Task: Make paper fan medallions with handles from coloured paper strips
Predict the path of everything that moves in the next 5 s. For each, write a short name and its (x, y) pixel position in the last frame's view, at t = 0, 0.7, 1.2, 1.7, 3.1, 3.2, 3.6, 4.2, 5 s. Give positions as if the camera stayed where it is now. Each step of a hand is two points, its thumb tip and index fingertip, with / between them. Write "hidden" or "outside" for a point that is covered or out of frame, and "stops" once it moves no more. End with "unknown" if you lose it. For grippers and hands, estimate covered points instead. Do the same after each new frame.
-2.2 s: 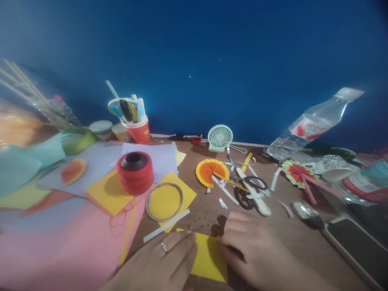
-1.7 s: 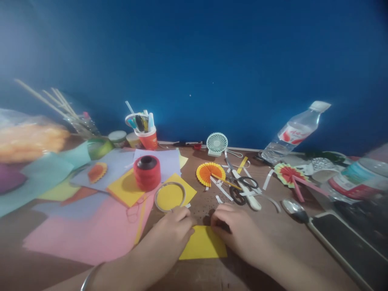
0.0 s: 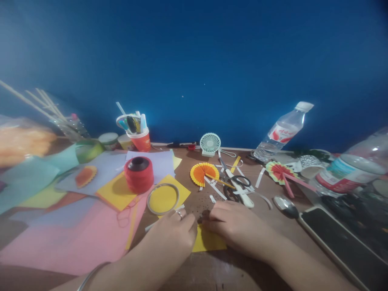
left hand: (181, 233)/(188, 234) (185, 234)/(182, 237) (181, 229)/(181, 231) (175, 236)/(189, 232) (179, 233)/(194, 229) (177, 234)/(190, 230) (182, 225)/(183, 231) (183, 225)/(186, 229) (175, 234)/(182, 239)
right hand: (212, 226)/(205, 225) (212, 227)/(204, 228) (207, 226)/(206, 226) (205, 226)/(207, 225) (221, 226)/(214, 229) (217, 227)/(216, 231) (217, 223)/(219, 229) (220, 223)/(215, 227) (211, 231)/(213, 235)

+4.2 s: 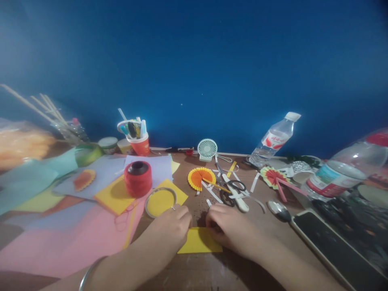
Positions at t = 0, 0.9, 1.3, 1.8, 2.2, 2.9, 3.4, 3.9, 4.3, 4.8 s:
left hand: (180, 229)/(183, 233) (172, 238)/(179, 243) unknown
right hand: (217, 226)/(212, 231) (208, 235)/(210, 238) (221, 232)/(226, 239) (218, 233)/(212, 236) (219, 236)/(211, 237) (216, 236)/(211, 243) (211, 241)/(211, 243) (222, 236)/(228, 246) (217, 235)/(213, 241) (217, 234)/(213, 239)

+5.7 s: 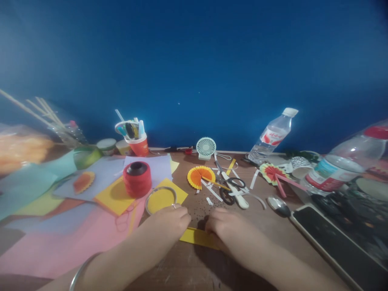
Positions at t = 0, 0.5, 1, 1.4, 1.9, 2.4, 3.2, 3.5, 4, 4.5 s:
yellow paper sheet folded into a strip: (199, 238) (203, 241) (196, 229) (193, 230) (199, 229) (197, 230) (203, 231) (200, 231) (200, 230) (200, 234)
left hand: (178, 224)/(180, 231) (178, 249)/(188, 241) (175, 233)/(176, 237) (169, 245)/(176, 244) (184, 227)/(177, 232) (184, 222)/(190, 232) (177, 230)/(186, 233) (179, 240)/(185, 241) (167, 243)/(175, 246) (185, 229)/(183, 236)
right hand: (213, 232)/(213, 238) (209, 238)/(206, 240) (218, 233)/(223, 241) (207, 227)/(212, 233) (218, 219)/(219, 229) (214, 220)/(208, 227) (212, 225)/(212, 231) (216, 233)/(212, 236) (223, 231)/(224, 237) (216, 222)/(213, 233)

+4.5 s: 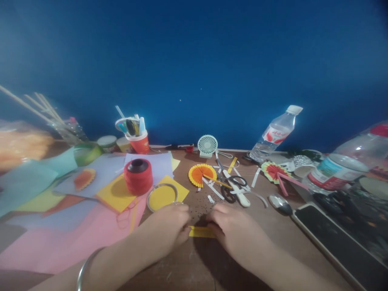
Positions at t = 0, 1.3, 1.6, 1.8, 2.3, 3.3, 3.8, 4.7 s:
yellow paper sheet folded into a strip: (201, 232) (201, 234) (197, 234) (201, 234) (199, 234) (200, 238) (203, 238) (205, 217)
right hand: (217, 220)/(214, 230) (216, 235)/(212, 242) (213, 237)/(216, 243) (226, 237)/(228, 245) (215, 230)/(215, 235) (212, 236)/(211, 244) (219, 240)/(227, 246) (205, 222)/(208, 209)

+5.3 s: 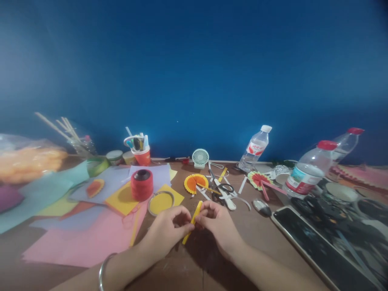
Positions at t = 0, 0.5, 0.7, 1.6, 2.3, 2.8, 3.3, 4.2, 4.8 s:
yellow paper sheet folded into a strip: (192, 222) (193, 222) (193, 224) (192, 217) (190, 247) (202, 267) stops
thin roll of white tape: (161, 203) (161, 203) (161, 203) (161, 203) (161, 204) (181, 192) (194, 202) (194, 223) (201, 221)
left hand: (192, 227)/(191, 224) (190, 223)/(195, 218) (189, 225)/(198, 227) (192, 215)/(195, 205) (159, 207)/(169, 204) (175, 212)/(176, 214) (171, 204)/(178, 186) (183, 230)/(187, 233) (183, 226)/(190, 225)
right hand: (195, 218)/(200, 213) (200, 210)/(200, 216) (203, 204)/(201, 218) (196, 216)/(197, 220) (208, 236)/(201, 239) (203, 206)/(197, 208) (217, 236)/(210, 242) (214, 230)/(212, 239) (218, 225)/(221, 235)

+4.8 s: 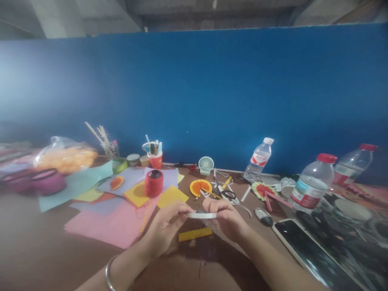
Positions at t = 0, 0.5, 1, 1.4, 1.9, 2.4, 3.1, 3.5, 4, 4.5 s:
thin roll of white tape: (202, 215) (193, 206) (194, 208) (187, 224) (200, 227) (188, 205) (187, 211) (187, 212) (188, 210) hidden
short strip of white tape: hidden hidden hidden hidden hidden (207, 194) (201, 217) (203, 226) (206, 237) (209, 216)
left hand: (185, 214)/(192, 215) (188, 218)/(195, 216) (184, 208)/(190, 209) (182, 202)/(182, 195) (196, 227)/(199, 238) (184, 210)/(184, 223) (189, 222)/(189, 233) (187, 222)/(197, 226) (182, 206)/(181, 219) unknown
right hand: (215, 217)/(216, 225) (203, 210)/(196, 205) (212, 208)/(199, 204) (201, 215)/(203, 217) (211, 196)/(214, 198) (227, 188)/(227, 185) (201, 220)/(191, 206) (194, 224)/(195, 225) (200, 216)/(198, 223) (207, 200)/(201, 200)

